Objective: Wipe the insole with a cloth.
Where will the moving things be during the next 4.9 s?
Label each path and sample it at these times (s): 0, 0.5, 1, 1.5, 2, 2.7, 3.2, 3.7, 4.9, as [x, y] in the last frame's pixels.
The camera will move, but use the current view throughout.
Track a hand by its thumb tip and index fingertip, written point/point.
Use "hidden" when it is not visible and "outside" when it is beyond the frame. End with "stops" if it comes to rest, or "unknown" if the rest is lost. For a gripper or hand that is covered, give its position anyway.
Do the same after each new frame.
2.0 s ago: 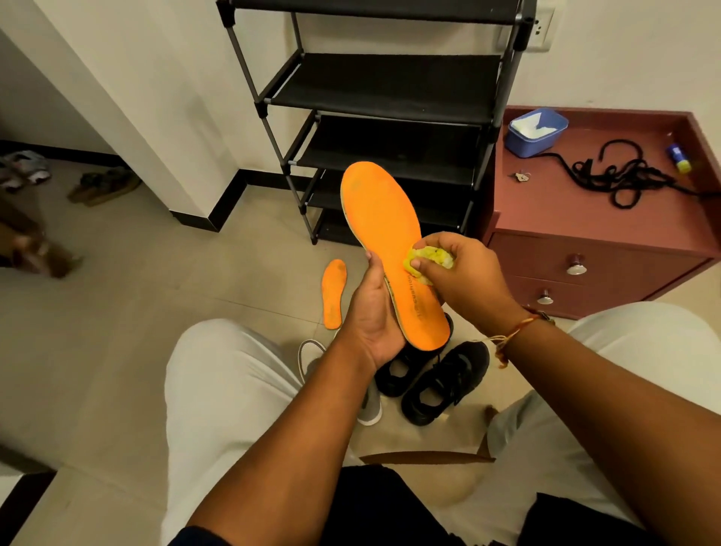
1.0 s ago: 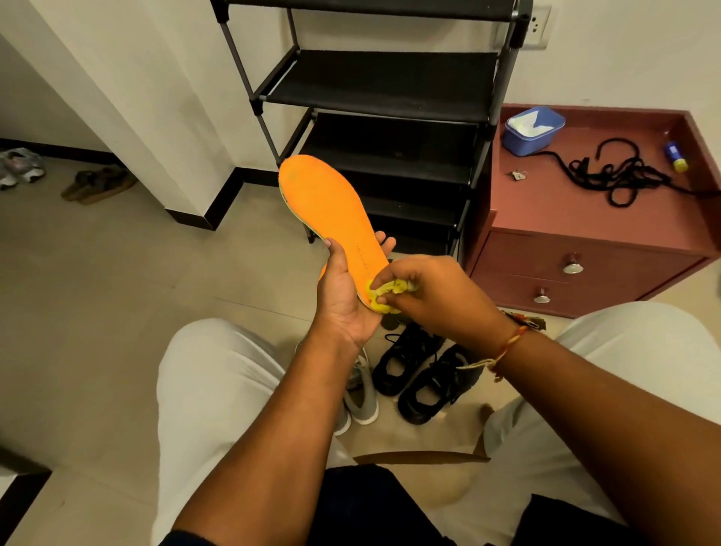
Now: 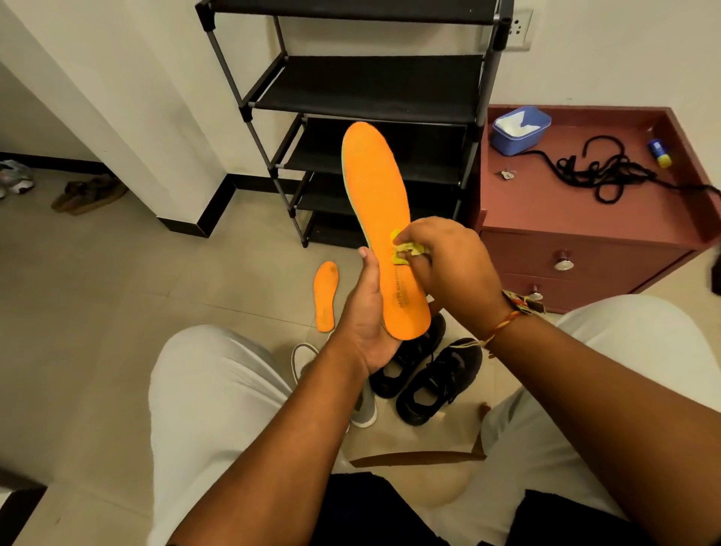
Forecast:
orange insole: [385, 229] [363, 227] [339, 220] [387, 227] [363, 240] [386, 258] [389, 287] [369, 288] [398, 324]
yellow cloth: [407, 249] [383, 283] [388, 290] [403, 252] [376, 264] [390, 254] [398, 251] [387, 292] [374, 277]
left hand: [363, 252]/[407, 248] [343, 247]/[398, 246] [321, 245]/[371, 243] [367, 257]/[409, 253] [337, 244]/[388, 248] [356, 249]/[404, 252] [347, 247]/[399, 250] [315, 247]/[380, 248] [361, 257]/[400, 269]
right hand: [411, 255]/[398, 242] [389, 283]/[374, 275] [385, 300]/[377, 285] [410, 261]/[396, 250] [390, 282]/[370, 253] [399, 261]/[391, 247] [401, 251]/[397, 232] [393, 302]/[382, 283] [377, 292]/[372, 277]

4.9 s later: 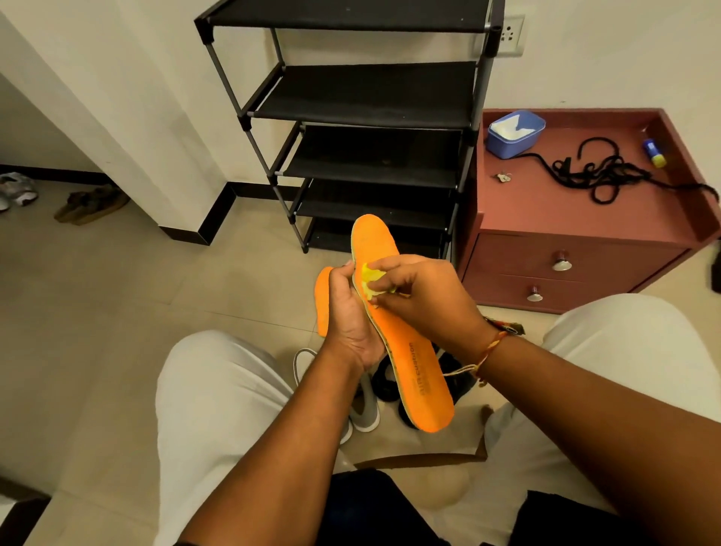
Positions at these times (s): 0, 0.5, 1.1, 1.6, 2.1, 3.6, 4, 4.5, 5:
orange insole: [398, 326] [405, 329] [408, 332] [407, 333] [422, 336] [404, 335] [400, 331] [401, 326] [407, 325]
yellow cloth: [373, 280] [400, 239] [399, 238] [409, 238] [409, 237] [396, 255] [390, 260] [402, 242] [427, 232]
left hand: [359, 261]/[398, 272] [380, 261]/[418, 273] [374, 255]/[410, 260] [375, 248]/[409, 259] [391, 261]/[402, 253] [377, 257]/[420, 268] [371, 256]/[409, 263] [384, 254]/[405, 255] [397, 259]/[408, 255]
right hand: [376, 295]/[371, 281] [404, 246]/[402, 240] [401, 245]/[399, 240] [413, 237]/[408, 231] [416, 235]/[411, 226] [402, 262]/[392, 250] [390, 264]/[383, 255] [403, 241]/[398, 235] [427, 227]/[423, 218]

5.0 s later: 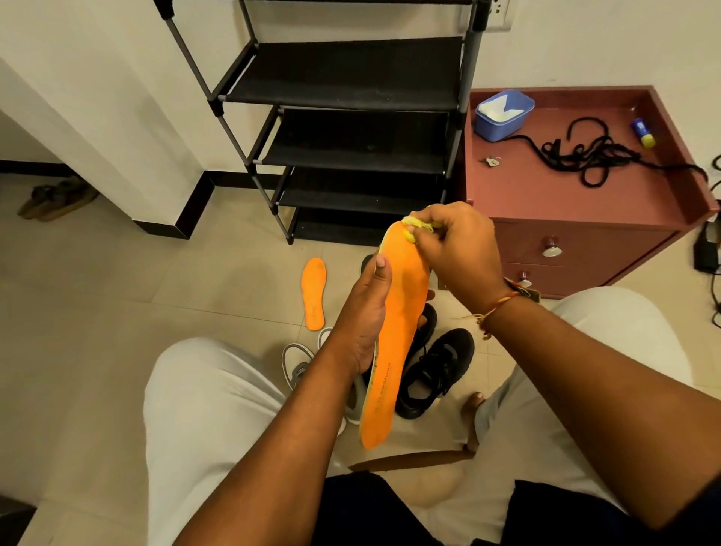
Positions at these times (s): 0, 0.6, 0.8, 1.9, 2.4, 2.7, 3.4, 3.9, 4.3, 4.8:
orange insole: [397, 326] [384, 313] [378, 308] [379, 285] [366, 262] [343, 264] [368, 241] [343, 238] [337, 252] [387, 249]
yellow cloth: [416, 226] [379, 262] [371, 266] [398, 258] [360, 294] [347, 312] [356, 294] [366, 285] [346, 318] [379, 258]
left hand: [384, 257]/[396, 251] [332, 246]/[380, 249] [321, 245]/[370, 249] [360, 250]/[390, 255] [343, 251]/[385, 256] [325, 250]/[365, 253] [344, 254]/[384, 258] [327, 254]/[366, 253] [319, 250]/[362, 254] [366, 263]/[397, 260]
right hand: [416, 221]/[411, 211] [379, 264]/[377, 257] [373, 272]/[370, 264] [393, 255]/[395, 249] [357, 299]/[355, 288] [351, 318]/[342, 306] [353, 297]/[350, 288] [364, 287]/[362, 279] [351, 317]/[339, 305] [377, 260]/[375, 254]

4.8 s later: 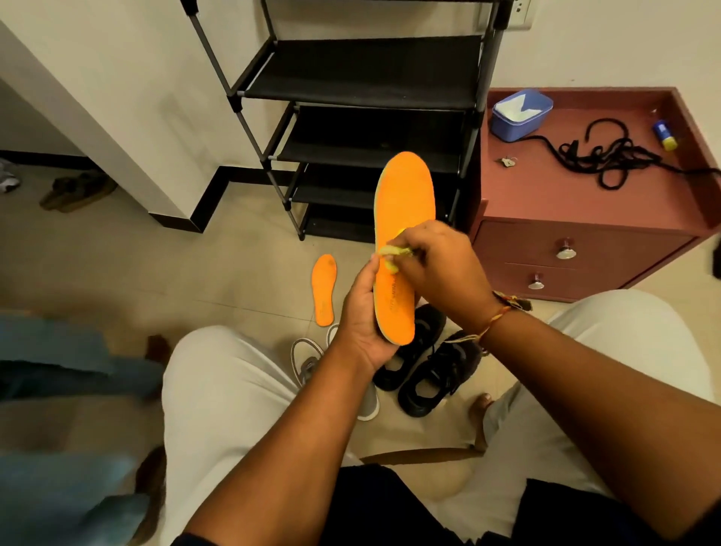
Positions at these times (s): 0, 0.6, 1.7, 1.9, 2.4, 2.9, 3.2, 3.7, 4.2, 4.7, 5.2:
orange insole: [401, 244] [389, 236] [395, 261] [387, 270] [378, 274] [402, 285] [386, 274] [411, 290] [416, 292] [401, 286] [334, 260]
yellow cloth: [393, 253] [398, 253] [404, 250] [399, 253] [384, 273] [407, 227] [382, 274] [423, 217] [446, 201] [406, 244] [369, 330]
left hand: [380, 258]/[411, 256] [373, 255]/[406, 253] [371, 257]/[403, 252] [363, 250]/[393, 249] [337, 247]/[391, 250] [365, 246]/[414, 258] [343, 247]/[393, 249] [395, 250]/[418, 260] [408, 260]/[423, 255] [386, 250]/[403, 245] [304, 237]/[322, 240]
right hand: [392, 255]/[390, 249] [398, 257]/[397, 250] [390, 259]/[394, 249] [387, 268]/[388, 257] [389, 280]/[375, 266] [427, 236]/[413, 227] [394, 284]/[385, 275] [436, 226]/[428, 218] [452, 205]/[448, 193] [411, 254]/[405, 242] [379, 337]/[366, 326]

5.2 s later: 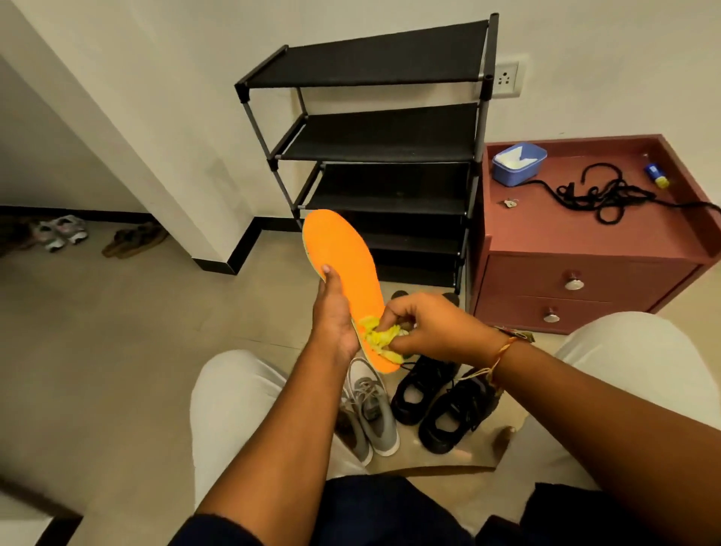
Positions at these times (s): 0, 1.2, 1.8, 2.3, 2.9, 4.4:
orange insole: [354, 287] [390, 352] [388, 345] [381, 355] stops
orange insole: [345, 324] [345, 324] [346, 322] [348, 318] [356, 245] [373, 261]
yellow cloth: [382, 339] [377, 330] [377, 336] [379, 333] [387, 267] [368, 270]
left hand: [329, 264]/[344, 269] [357, 332]/[348, 337] [353, 347]/[335, 347] [345, 339]/[344, 340] [377, 295]/[370, 287] [353, 275]/[394, 270]
right hand: [391, 345]/[380, 335] [375, 327]/[376, 326] [372, 335]/[377, 332] [377, 333]/[380, 327] [392, 269]/[384, 259] [379, 278]/[368, 266]

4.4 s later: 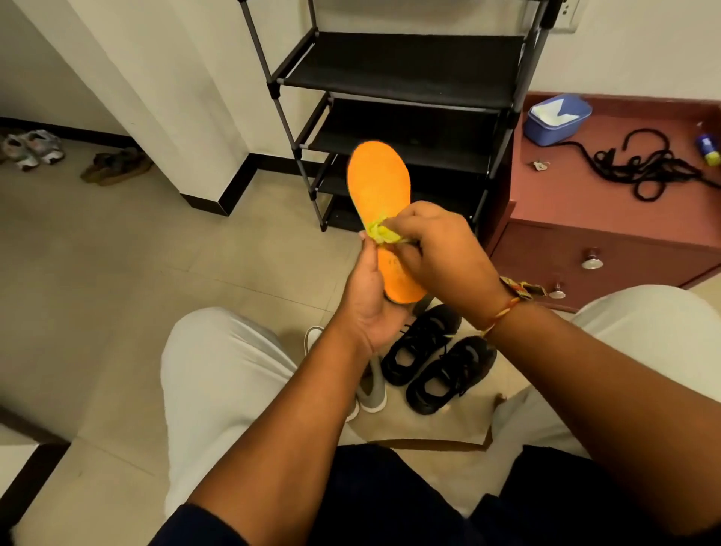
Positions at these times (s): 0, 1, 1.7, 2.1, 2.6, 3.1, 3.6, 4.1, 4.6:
orange insole: [384, 220] [344, 199] [357, 205] [396, 198] [347, 201] [407, 186] [359, 205] [398, 229] [388, 232]
yellow cloth: [383, 232] [367, 276] [383, 261] [403, 228] [363, 283] [398, 234] [392, 250] [397, 251] [383, 275]
left hand: [364, 235]/[410, 233] [332, 221]/[387, 237] [352, 233]/[391, 240] [378, 238]/[414, 238] [339, 222]/[386, 242] [375, 238]/[413, 235] [358, 241]/[393, 230] [362, 234]/[417, 237] [353, 233]/[408, 241]
right hand: [395, 242]/[384, 227] [376, 288]/[363, 274] [387, 279]/[381, 268] [407, 246]/[403, 238] [373, 298]/[359, 295] [402, 247]/[398, 241] [398, 255]/[393, 229] [410, 249]/[399, 242] [394, 277]/[377, 268]

